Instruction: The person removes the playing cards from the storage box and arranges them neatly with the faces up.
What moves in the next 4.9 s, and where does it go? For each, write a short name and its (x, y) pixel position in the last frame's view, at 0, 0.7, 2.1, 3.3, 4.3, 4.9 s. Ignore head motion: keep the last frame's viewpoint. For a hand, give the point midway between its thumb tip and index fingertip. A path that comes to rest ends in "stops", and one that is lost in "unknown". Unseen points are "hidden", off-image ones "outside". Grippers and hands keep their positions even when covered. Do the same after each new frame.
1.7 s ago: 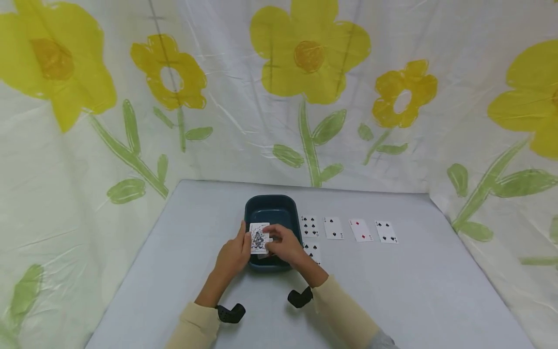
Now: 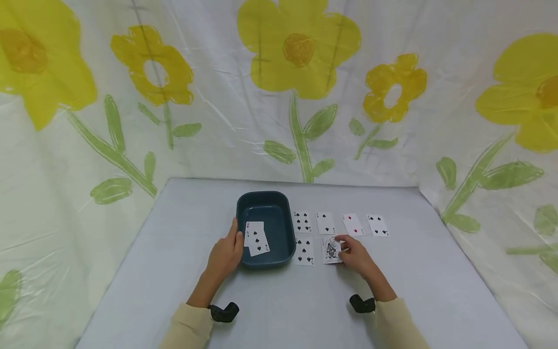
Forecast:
three of spades card: (257, 238) (257, 238) (257, 238) (251, 239) (252, 238) (245, 240)
right hand: (335, 248) (333, 250) (323, 241) (249, 244) (249, 247) (247, 251)

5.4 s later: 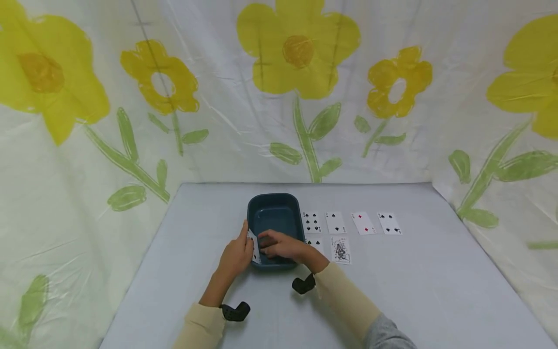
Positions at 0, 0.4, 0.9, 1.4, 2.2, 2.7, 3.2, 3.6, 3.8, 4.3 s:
three of spades card: (255, 246) (259, 244) (262, 243) (280, 239) (340, 242) (371, 250) (370, 251) (370, 252) (369, 251) hidden
right hand: (257, 245) (259, 240) (263, 237) (283, 231) (344, 237) (377, 243) (382, 248) (382, 249) (381, 248) (358, 234)

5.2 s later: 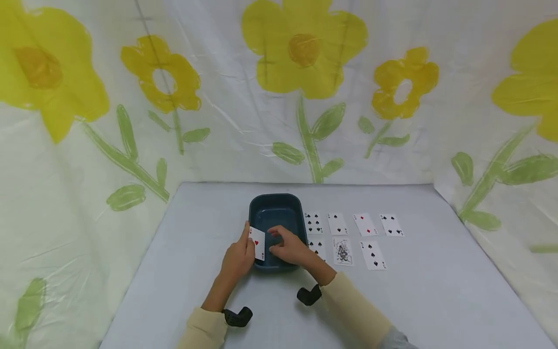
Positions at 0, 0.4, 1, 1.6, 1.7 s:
ace of hearts card: (256, 242) (259, 241) (262, 237) (271, 235) (274, 235)
right hand: (265, 241) (262, 240) (265, 236) (275, 233) (279, 233)

